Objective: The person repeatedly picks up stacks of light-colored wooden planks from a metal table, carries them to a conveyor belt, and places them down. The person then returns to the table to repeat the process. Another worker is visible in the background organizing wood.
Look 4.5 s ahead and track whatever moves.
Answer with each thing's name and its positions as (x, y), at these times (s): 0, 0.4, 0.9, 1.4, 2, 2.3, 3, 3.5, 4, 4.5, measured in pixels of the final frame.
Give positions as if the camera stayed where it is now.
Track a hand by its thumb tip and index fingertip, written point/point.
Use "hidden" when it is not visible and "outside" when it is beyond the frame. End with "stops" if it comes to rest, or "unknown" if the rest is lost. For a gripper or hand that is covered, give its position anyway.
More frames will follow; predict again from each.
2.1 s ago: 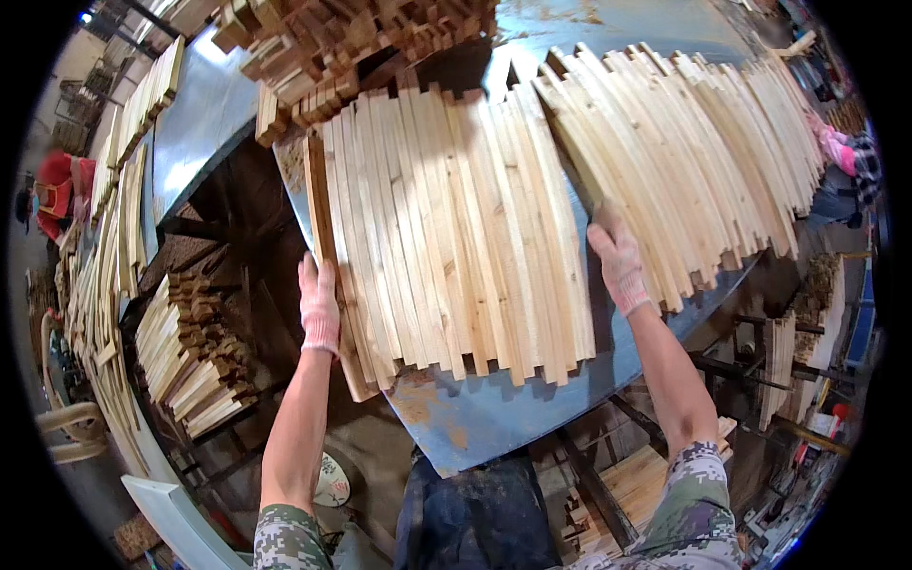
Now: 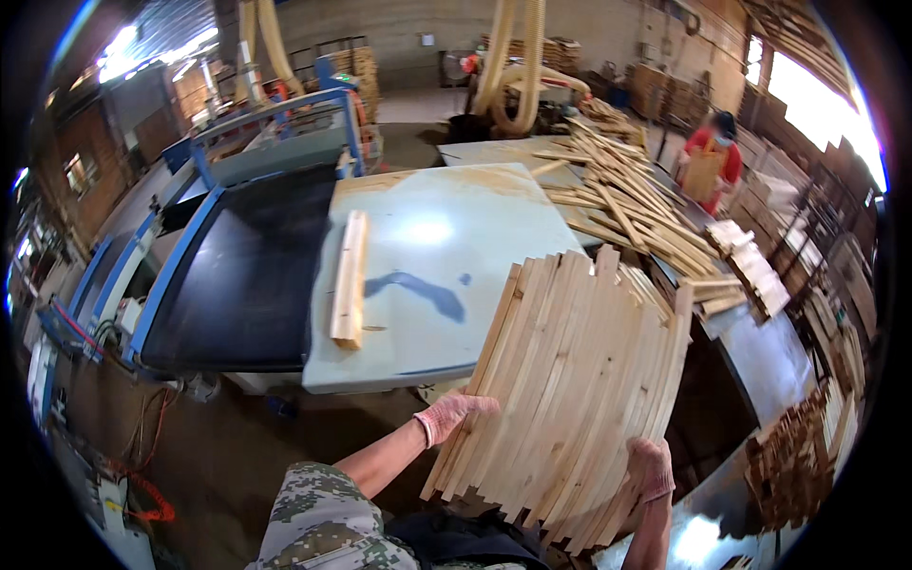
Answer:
batch of pale wooden planks: (570, 392) (473, 329) (459, 278) (309, 275) (198, 296) (193, 295) (201, 291) stops
small bunch of wooden strips: (349, 278) (349, 278) (351, 260) (251, 275) (151, 301) (152, 293) hidden hidden hidden hidden
left hand: (495, 406)/(498, 398) (425, 313)/(408, 325) (387, 269)/(361, 244) (271, 288)/(253, 281) (183, 298)/(169, 296) (176, 303)/(163, 300) (366, 348)/(383, 349) (504, 468)/(512, 463) (588, 464)/(589, 460) (609, 540)/(600, 534)
right hand: (640, 442)/(634, 431) (567, 340)/(566, 338) (531, 281)/(529, 281) (379, 277)/(386, 272) (239, 297)/(252, 295) (233, 301)/(245, 293) (401, 452)/(423, 446) (458, 552)/(458, 555) (521, 569)/outside outside

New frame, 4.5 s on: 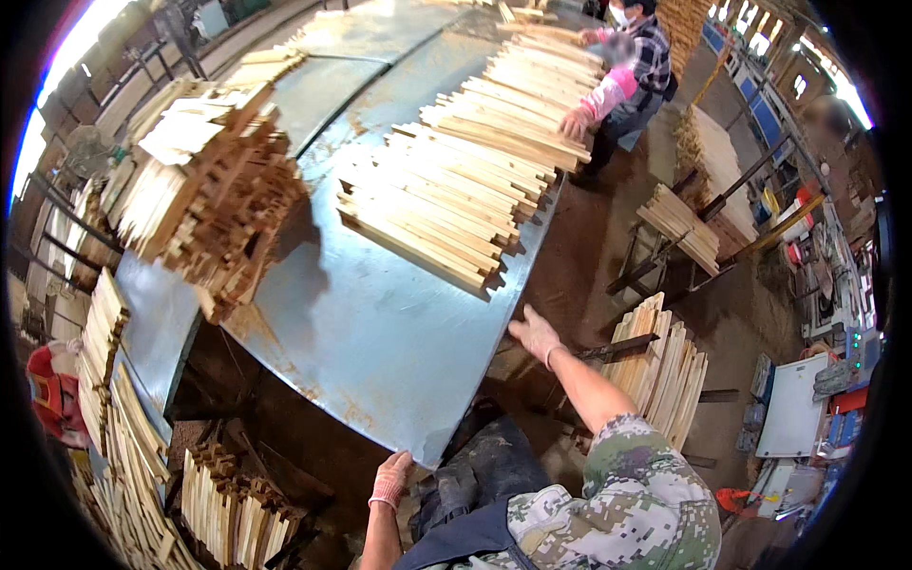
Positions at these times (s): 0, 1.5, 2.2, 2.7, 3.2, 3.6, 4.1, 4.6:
batch of pale wooden planks: (435, 202) (423, 240) (419, 360) outside outside outside hidden hidden
left hand: (412, 454)/(412, 452) (392, 294)/(370, 295) (397, 404)/(383, 404) outside outside outside unknown
right hand: (517, 326)/(529, 309) (472, 206)/(484, 210) (486, 307)/(488, 313) (327, 489)/(340, 483) outside outside unknown

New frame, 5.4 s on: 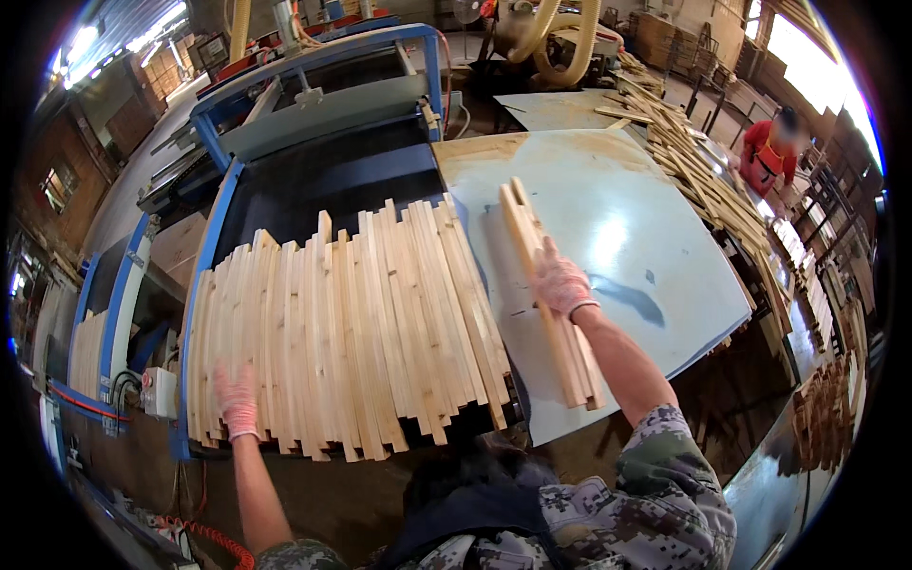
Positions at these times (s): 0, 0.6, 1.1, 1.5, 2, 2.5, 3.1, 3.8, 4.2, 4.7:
small bunch of wooden strips: (550, 292) (500, 301) (500, 301) (555, 300) (579, 308) (621, 339) (621, 339) hidden hidden hidden
single wooden strip: (482, 302) (499, 296) (493, 254) (538, 303) (553, 310) (605, 334) hidden hidden hidden hidden
left hand: (246, 365)/(219, 355) (178, 388)/(147, 390) (167, 405)/(141, 392) (274, 372)/(263, 343) (501, 428)/(510, 403) (624, 471)/(623, 464) (705, 456)/(700, 455) (759, 379)/(751, 375) (767, 367)/(757, 368) (759, 330)/(754, 335)
right hand: (536, 274)/(552, 242) (510, 364)/(524, 332) (538, 328)/(541, 289) (568, 388)/(583, 355) (598, 414)/(620, 387) (620, 487)/(622, 478) (608, 530)/(606, 528) (714, 465)/(710, 469) (739, 440)/(741, 441) (783, 350)/(786, 349)

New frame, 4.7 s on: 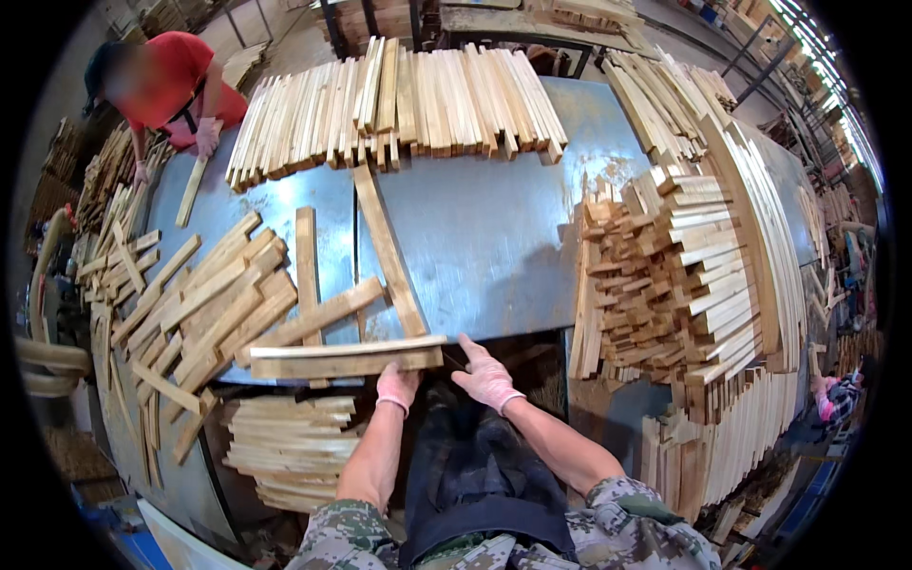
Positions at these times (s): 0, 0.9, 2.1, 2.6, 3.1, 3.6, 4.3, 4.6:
pair of long wooden planks: (348, 358) (271, 289) (273, 249) (273, 249) (273, 249) (273, 249) hidden hidden
batch of pale wooden planks: (484, 103) (484, 103) (495, 90) (493, 92) (507, 104) (477, 82) (278, 211) (231, 492)
left hand: (399, 356)/(406, 356) (297, 306)/(276, 300) (460, 134)/(431, 137) (452, 118)/(429, 116) (466, 130)/(456, 137) (447, 124)/(431, 124) (323, 328)/(283, 331) (315, 538)/(288, 531)
right hand: (460, 372)/(468, 336) (361, 294)/(358, 267) (560, 112)/(576, 113) (548, 105)/(565, 117) (567, 127)/(565, 140) (553, 117)/(554, 123) (398, 135)/(398, 140) (263, 331)/(264, 314)

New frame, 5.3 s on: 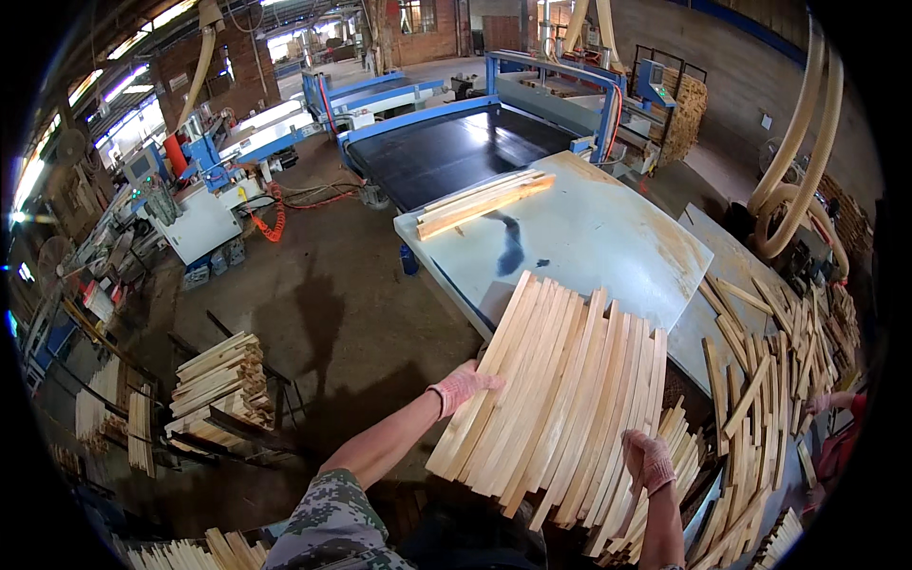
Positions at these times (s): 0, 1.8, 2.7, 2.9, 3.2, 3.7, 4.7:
small bunch of wooden strips: (486, 205) (386, 117) hidden hidden hidden hidden hidden
batch of pale wooden planks: (559, 402) (401, 118) (435, 125) hidden hidden hidden hidden
left hand: (504, 381)/(496, 370) (400, 143)/(395, 135) (430, 207)/(447, 214) (411, 293)/(422, 311) (423, 351)/(420, 352) (435, 414)/(434, 406) outside
right hand: (635, 434)/(631, 432) (427, 155)/(441, 170) (385, 256)/(400, 263) (392, 347)/(402, 360) (333, 423)/(331, 423) (302, 414)/(301, 406) (261, 569)/outside

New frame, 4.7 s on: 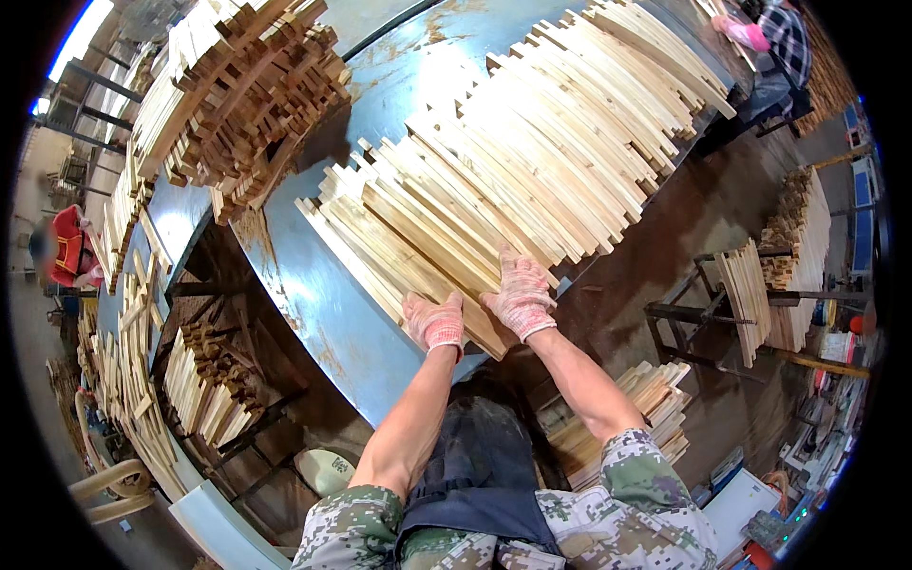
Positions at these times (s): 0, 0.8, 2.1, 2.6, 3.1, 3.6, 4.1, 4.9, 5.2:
handful of wide wooden planks: (435, 268) (439, 277) (618, 511) (618, 465) (612, 456) (599, 437) stops
batch of pale wooden planks: (456, 214) (456, 214) (456, 214) (456, 214) (456, 214) (456, 214) (456, 214) (407, 238) (394, 246)
left hand: (458, 297)/(412, 299) (467, 337)/(463, 324) (375, 436)/(380, 426) (376, 457)/(385, 442) (395, 452)/(394, 437) (351, 424)/(346, 425) (354, 355)/(342, 341) (331, 296)/(311, 285) (331, 292)/(323, 282)
right hand: (485, 299)/(509, 246) (450, 288)/(460, 237) (598, 515)/(633, 522) (600, 480)/(633, 481) (599, 473)/(632, 471) (560, 386)/(604, 366) (591, 252)/(625, 240) (533, 203)/(549, 186) (496, 224)/(505, 212)

